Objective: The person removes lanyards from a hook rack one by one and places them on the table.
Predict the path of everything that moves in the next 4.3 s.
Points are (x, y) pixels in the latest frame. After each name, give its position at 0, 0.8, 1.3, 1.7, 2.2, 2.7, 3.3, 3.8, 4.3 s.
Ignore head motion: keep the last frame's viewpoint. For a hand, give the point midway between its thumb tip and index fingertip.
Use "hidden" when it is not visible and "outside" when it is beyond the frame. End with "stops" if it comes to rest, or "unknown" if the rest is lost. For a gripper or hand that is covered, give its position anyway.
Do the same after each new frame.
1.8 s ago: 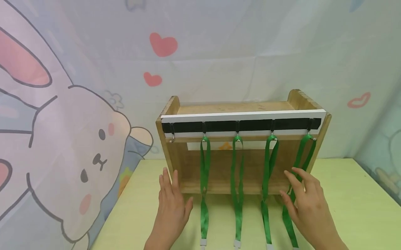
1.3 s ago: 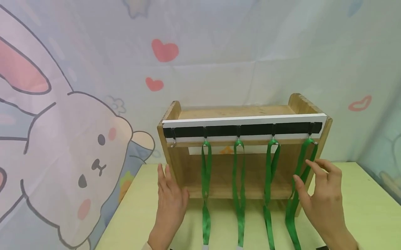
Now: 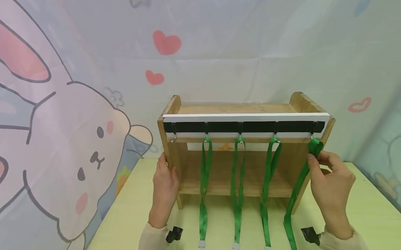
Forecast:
green lanyard: (296, 191) (295, 200) (290, 207) (288, 214) (291, 228) (289, 224) (283, 225) (283, 226) (279, 223)
right hand: (302, 153) (300, 175) (293, 191) (290, 201) (291, 210) (280, 211) (272, 213) (275, 213) (277, 205)

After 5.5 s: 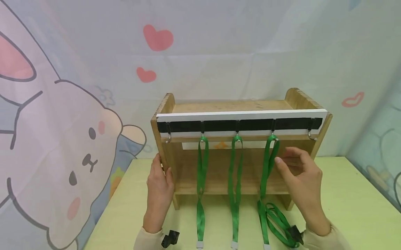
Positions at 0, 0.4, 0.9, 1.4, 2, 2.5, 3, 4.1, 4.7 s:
green lanyard: (263, 190) (263, 190) (264, 190) (264, 198) (264, 209) (259, 214) (257, 220) (256, 231) (257, 230)
right hand: (275, 153) (264, 151) (266, 150) (267, 163) (263, 179) (255, 188) (249, 195) (249, 208) (250, 207)

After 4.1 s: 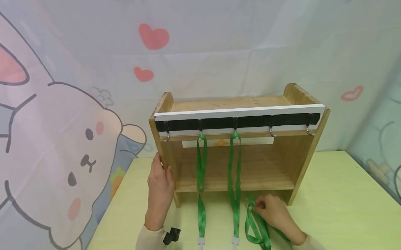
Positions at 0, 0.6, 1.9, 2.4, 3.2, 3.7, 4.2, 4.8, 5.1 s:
green lanyard: (256, 226) (257, 226) (252, 234) stops
green lanyard: (235, 189) (235, 189) (235, 189) (235, 189) (234, 190) (237, 192) (233, 198) (233, 209) (230, 213)
right hand: (249, 204) (251, 203) (246, 164) (237, 151) (230, 146) (233, 154) (226, 170) (227, 187) (226, 192)

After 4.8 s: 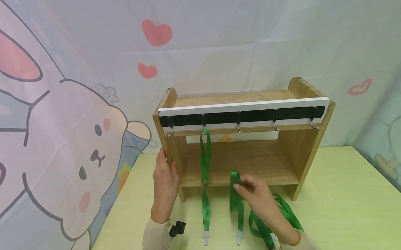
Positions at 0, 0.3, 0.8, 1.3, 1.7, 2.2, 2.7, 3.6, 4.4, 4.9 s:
green lanyard: (236, 203) (233, 206) (231, 207) (230, 211) (231, 211) (230, 211) (213, 211) stops
right hand: (230, 182) (229, 187) (226, 189) (227, 196) (229, 196) (230, 196) (225, 190) (215, 161) (204, 146) (204, 147)

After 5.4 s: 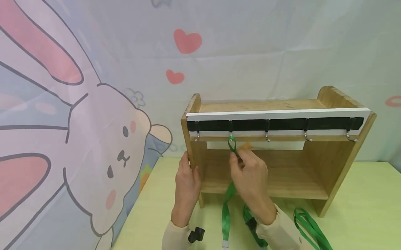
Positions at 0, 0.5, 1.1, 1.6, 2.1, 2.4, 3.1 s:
green lanyard: (230, 192) (229, 193) (222, 203) (220, 211) (218, 217) (217, 221) (217, 224)
right hand: (230, 157) (225, 157) (219, 168) (215, 184) (212, 197) (215, 206) (217, 211)

